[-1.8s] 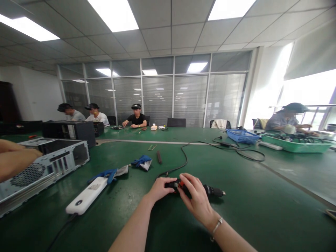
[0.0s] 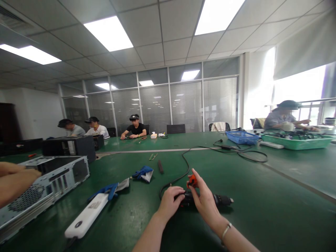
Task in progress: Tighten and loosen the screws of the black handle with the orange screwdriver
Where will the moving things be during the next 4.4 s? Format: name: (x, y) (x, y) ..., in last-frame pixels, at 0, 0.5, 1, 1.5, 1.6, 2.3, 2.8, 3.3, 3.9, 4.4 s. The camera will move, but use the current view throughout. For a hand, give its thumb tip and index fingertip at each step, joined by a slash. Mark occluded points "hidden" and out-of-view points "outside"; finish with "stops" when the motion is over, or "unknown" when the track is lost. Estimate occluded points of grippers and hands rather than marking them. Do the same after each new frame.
orange-handled screwdriver: (192, 182) (188, 173) (190, 177) stops
left hand: (183, 196)/(186, 192) (182, 196)/(185, 192) (182, 196)/(186, 191) (184, 203)/(182, 189) (184, 203)/(182, 190) (184, 203)/(182, 190) (184, 204)/(182, 190) (184, 204)/(182, 190) (183, 204)/(182, 190) (181, 206)/(179, 194)
right hand: (193, 186)/(192, 170) (187, 175)/(186, 161) (188, 180)/(189, 165) (189, 182)/(188, 166) (188, 183)/(188, 166) (188, 182)/(188, 167) (187, 183)/(187, 167) (187, 183)/(186, 169) (188, 183)/(188, 168) (188, 184)/(190, 168)

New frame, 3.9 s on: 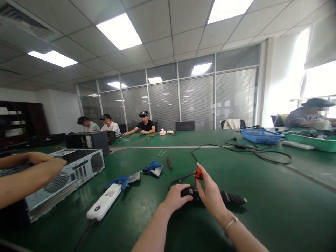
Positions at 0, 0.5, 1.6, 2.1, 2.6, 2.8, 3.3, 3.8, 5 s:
orange-handled screwdriver: (198, 174) (199, 175) (180, 183) (178, 182) (177, 185) (178, 185) (180, 186) hidden hidden
black handle cover shell: (195, 193) (195, 193) (207, 195) stops
left hand: (193, 200)/(192, 186) (190, 201)/(189, 189) (185, 196)/(185, 197) (184, 195)/(185, 197) (185, 195)/(187, 194) (186, 196)/(187, 194) (186, 196)/(187, 195) (185, 194)/(187, 193) (184, 193)/(188, 192)
right hand: (198, 180)/(198, 164) (198, 181)/(200, 165) (184, 188)/(177, 174) (182, 188)/(175, 174) (182, 189)/(174, 178) (185, 190)/(175, 177) (186, 190)/(176, 176) (183, 191)/(175, 178) (182, 192)/(174, 181)

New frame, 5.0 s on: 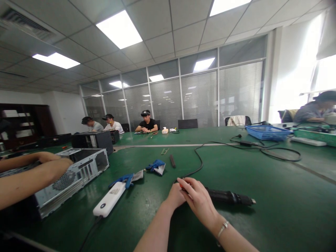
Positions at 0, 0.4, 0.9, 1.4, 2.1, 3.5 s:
orange-handled screwdriver: hidden hidden (183, 186) hidden hidden (214, 228)
black handle cover shell: (212, 194) (212, 192) (212, 192) (212, 192) (212, 192) (207, 189)
left hand: (188, 191)/(191, 190) (189, 191)/(192, 189) (189, 192)/(192, 191) (191, 194)/(192, 192) (191, 193)/(193, 188) (193, 194)/(191, 180)
right hand: (185, 190)/(177, 179) (185, 189)/(177, 178) (187, 188)/(179, 178) (192, 190)/(179, 177) (192, 190)/(179, 179) (219, 194)/(215, 192)

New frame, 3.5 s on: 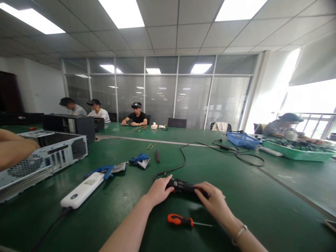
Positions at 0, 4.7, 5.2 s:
left hand: (173, 189)/(173, 176) (169, 189)/(172, 187) (169, 187)/(172, 185)

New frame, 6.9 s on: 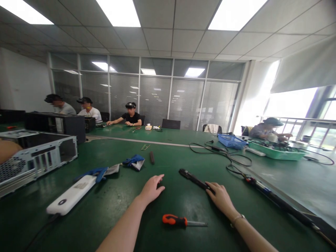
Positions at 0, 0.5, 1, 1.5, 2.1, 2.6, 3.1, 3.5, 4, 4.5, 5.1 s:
black corded electric driver: (278, 201) (278, 201) (278, 201) (229, 190) (190, 182) (188, 185) (187, 185) (187, 185) (187, 185) (185, 186) (184, 185)
black handle cover shell: (197, 181) (184, 198) (183, 200) (183, 200) (183, 200) (184, 202) (184, 202) (183, 198) (181, 181) stops
left hand: (164, 188)/(165, 176) (169, 204)/(170, 190) (168, 207)/(170, 193) (169, 207)/(170, 194) (169, 207)/(170, 193) (169, 207)/(171, 194) (169, 207)/(170, 194) (169, 205)/(171, 192) (167, 185)/(170, 175) (164, 183)/(169, 177) (165, 186)/(168, 176)
right hand: (208, 190)/(206, 183) (199, 203)/(193, 196) unknown

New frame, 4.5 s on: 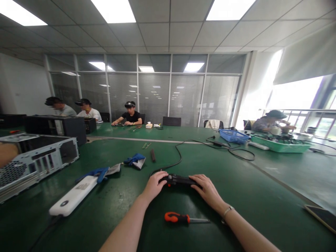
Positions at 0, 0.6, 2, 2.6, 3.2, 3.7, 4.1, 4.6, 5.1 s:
orange-handled screwdriver: (185, 219) (185, 219) (185, 219) (185, 219) (190, 159) (186, 176) (184, 176) (184, 175) (181, 172)
black handle cover shell: (182, 180) (181, 180) (185, 185) (183, 184) (181, 183) (176, 184) stops
left hand: (165, 181)/(170, 175) (167, 184)/(169, 174) (169, 191)/(172, 178) stops
right hand: (193, 185)/(189, 177) (192, 185)/(188, 178) (201, 192)/(197, 182) (195, 192)/(193, 180) (185, 168)/(192, 153) (184, 180)/(187, 167) (183, 181)/(184, 168) (183, 180)/(186, 166) (184, 178)/(183, 163)

